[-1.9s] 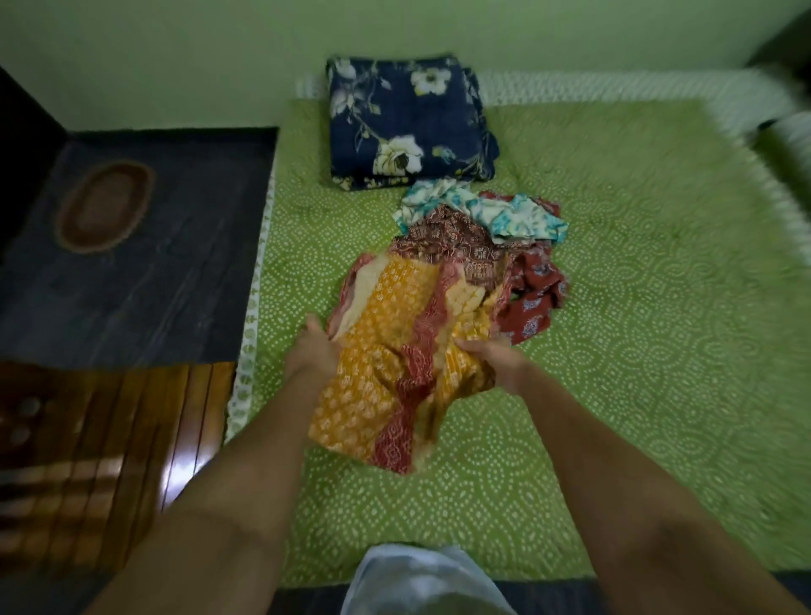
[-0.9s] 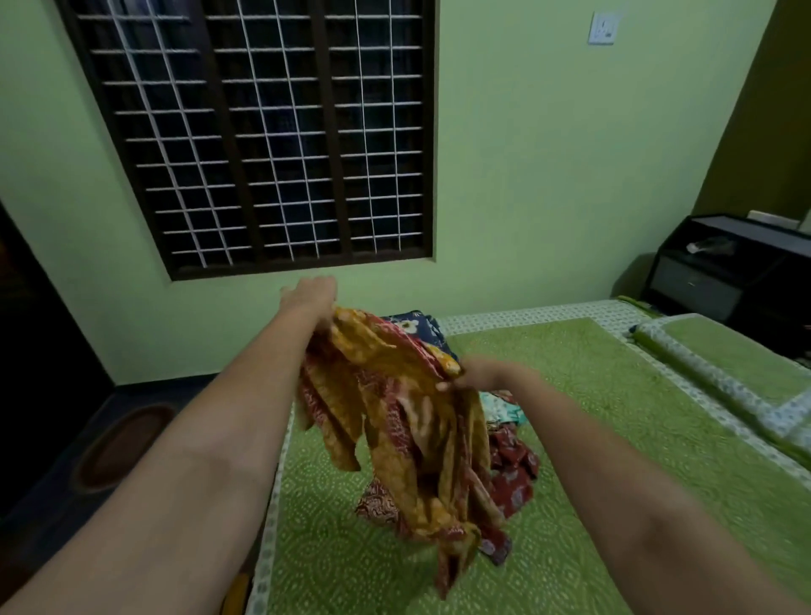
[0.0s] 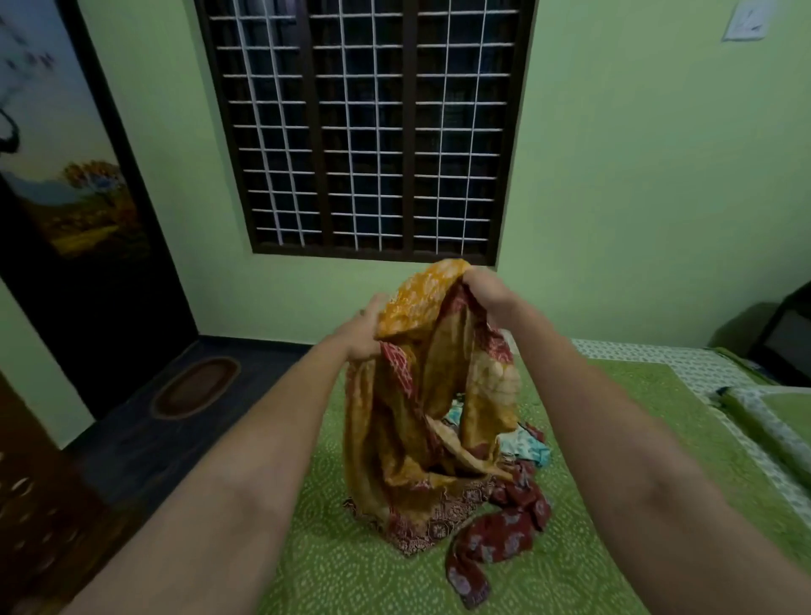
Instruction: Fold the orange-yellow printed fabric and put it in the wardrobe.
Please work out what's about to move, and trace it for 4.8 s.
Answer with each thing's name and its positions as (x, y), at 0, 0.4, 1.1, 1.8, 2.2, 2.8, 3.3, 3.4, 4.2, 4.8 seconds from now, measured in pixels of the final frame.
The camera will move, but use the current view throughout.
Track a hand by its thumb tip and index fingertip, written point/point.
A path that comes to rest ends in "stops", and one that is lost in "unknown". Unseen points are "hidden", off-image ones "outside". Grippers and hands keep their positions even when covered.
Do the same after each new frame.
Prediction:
orange-yellow printed garment with red stripes: (424, 393) (419, 436) (389, 423) (414, 442) (402, 422) (395, 426) (416, 397) (420, 395) (411, 412) (430, 452)
left hand: (382, 349)/(385, 319) (409, 324)/(400, 328) (324, 345)/(317, 346) (390, 308)/(419, 320) (378, 282)/(409, 294) (289, 317)/(287, 333) (293, 281)/(304, 301) (279, 273)/(303, 291) (306, 271)/(313, 289) (340, 380)/(340, 403)
right hand: (461, 282)/(450, 292) (435, 353)/(444, 343) (462, 358)/(466, 365) (445, 333)/(459, 377) (452, 359)/(435, 409) (490, 324)/(494, 334) (525, 257)/(526, 267) (518, 265)/(517, 276) (532, 271)/(535, 296) (516, 309)/(507, 321)

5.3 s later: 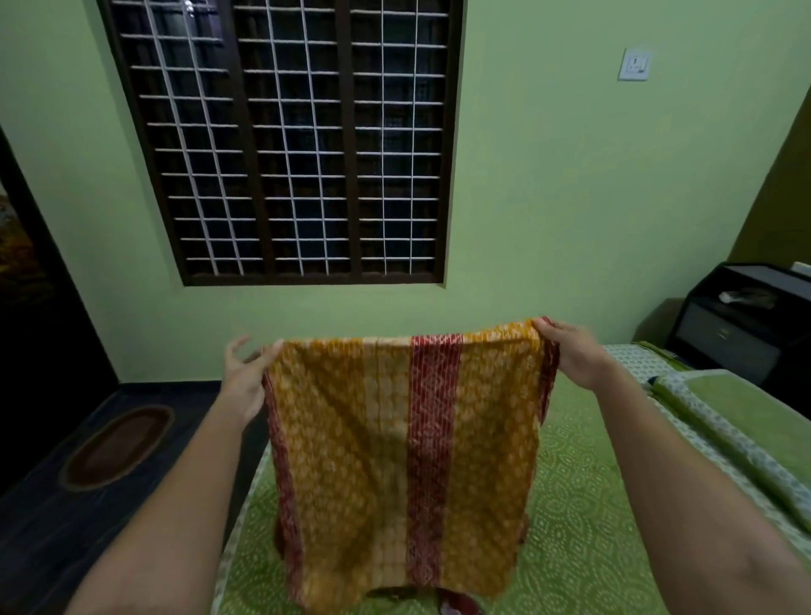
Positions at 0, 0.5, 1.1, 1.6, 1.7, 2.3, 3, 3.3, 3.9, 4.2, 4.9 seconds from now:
orange-yellow printed garment with red stripes: (405, 463) (400, 489) (398, 519) (393, 517) (397, 518) (395, 487) (403, 336) (428, 365) (452, 380) (437, 379) (425, 440)
left hand: (289, 354)/(280, 356) (290, 402)/(296, 441) (284, 408)/(284, 417) (275, 417)/(281, 413) (282, 416)/(287, 413) (281, 379)/(268, 377) (201, 190)/(213, 199) (432, 181)/(426, 187) (434, 216)/(447, 201) (412, 218)/(418, 215) (375, 300)/(385, 297)
right hand: (528, 335)/(520, 343) (519, 356)/(517, 374) (516, 436)/(528, 433) (522, 402)/(511, 397) (525, 403)/(513, 398) (519, 365)/(526, 361) (618, 212)/(616, 209) (420, 199)/(416, 198) (433, 220)/(434, 215) (462, 233)/(464, 236) (495, 303)/(484, 296)

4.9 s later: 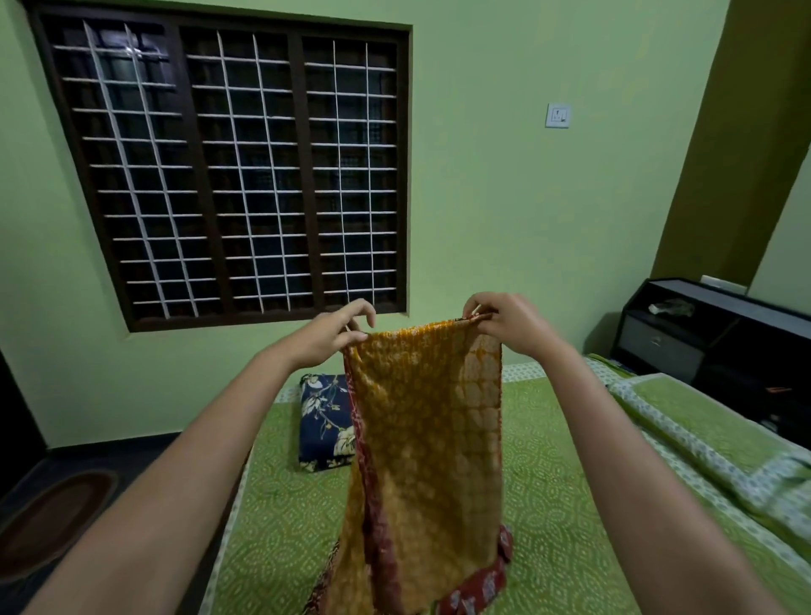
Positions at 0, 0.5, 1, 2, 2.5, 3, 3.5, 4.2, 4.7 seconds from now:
orange-yellow printed garment with red stripes: (424, 463) (505, 516) (570, 567) outside (743, 583) (674, 406) (632, 543) (631, 551) outside
left hand: (365, 333)/(375, 329) (417, 384)/(446, 377) (520, 400)/(522, 400) (803, 509)/(801, 496) (664, 423)/(661, 422) (636, 396)/(632, 392) outside outside outside
right hand: (475, 327)/(465, 322) (542, 359)/(537, 349) (681, 441)/(658, 423) outside (794, 435)/(789, 431) (747, 407)/(741, 407) outside outside outside

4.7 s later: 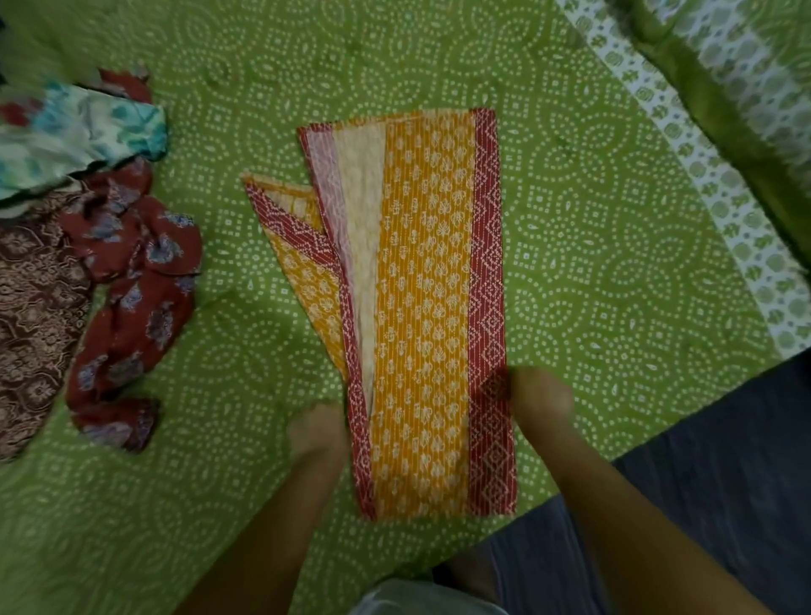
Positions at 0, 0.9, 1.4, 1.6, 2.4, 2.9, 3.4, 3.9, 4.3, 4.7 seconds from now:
orange-yellow printed garment with red stripes: (418, 311) (415, 312) (415, 315) (404, 317) (376, 315) (383, 314) (401, 314) (414, 303) stops
left hand: (350, 398)/(343, 397) (319, 253)/(316, 285) (261, 275)/(286, 271) (216, 302)/(236, 291) (129, 352)/(137, 345) (173, 381)/(125, 327) (292, 293)/(294, 284) (340, 235)/(325, 226) (348, 262)/(342, 245) (342, 284)/(345, 247)
right hand: (516, 371)/(514, 366) (434, 273)/(453, 239) (421, 288)/(449, 259) (373, 317)/(404, 284) (264, 374)/(255, 331) (241, 418)/(227, 382) (361, 279)/(367, 281) (377, 277)/(376, 286) (370, 278)/(379, 269) (352, 284)/(365, 262)

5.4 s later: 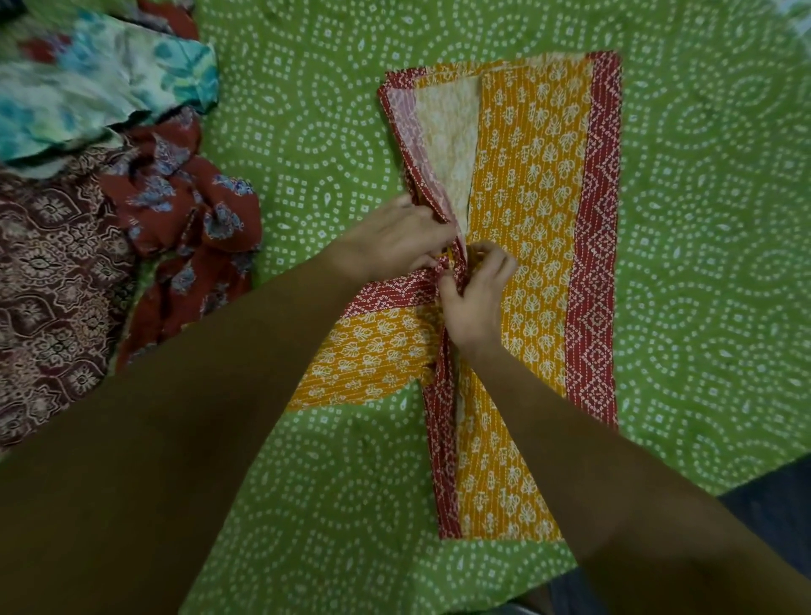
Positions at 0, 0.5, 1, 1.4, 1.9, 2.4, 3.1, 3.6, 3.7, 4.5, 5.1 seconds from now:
orange-yellow printed garment with red stripes: (509, 298) (510, 298) (510, 298) (510, 302) (509, 299) (486, 311) (475, 317) (483, 315) (480, 315) (508, 305) (506, 290)
left hand: (436, 258)/(433, 248) (430, 170)/(426, 206) (421, 149)/(420, 139) (449, 154)/(423, 124) (343, 169)/(319, 174) (221, 314)/(199, 319) (224, 377)/(229, 343) (225, 377)/(228, 337) (222, 382)/(227, 337) (493, 256)/(460, 232) (432, 279)/(409, 246)
right hand: (446, 274)/(473, 251) (444, 242)/(466, 226) (481, 174)/(500, 159) (503, 162)/(506, 156) (459, 205)/(484, 187) (360, 340)/(388, 294) (379, 375)/(360, 340) (405, 369)/(384, 332) (396, 372)/(373, 339) (476, 167)/(488, 182) (409, 95)/(412, 83)

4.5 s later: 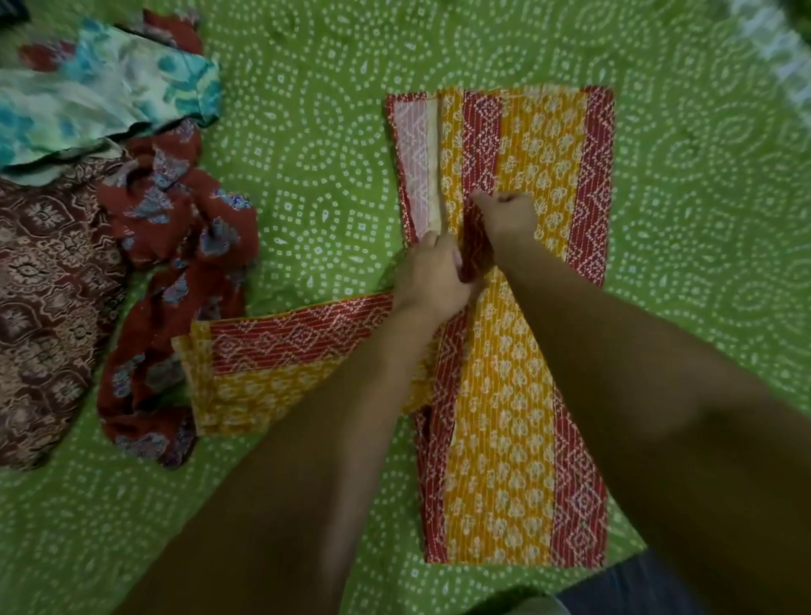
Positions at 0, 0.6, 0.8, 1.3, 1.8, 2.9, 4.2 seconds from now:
left hand: (487, 279)/(456, 254) (426, 299)/(405, 265) (423, 307)/(387, 280) (268, 417)/(252, 463) (335, 370)/(301, 348) (499, 420)/(459, 337) (419, 428)/(478, 406)
right hand: (473, 191)/(484, 206) (410, 119)/(413, 108) (452, 188)/(464, 171) (391, 423)/(416, 370) (436, 342)/(409, 346) (587, 382)/(579, 383) (590, 450)/(542, 424)

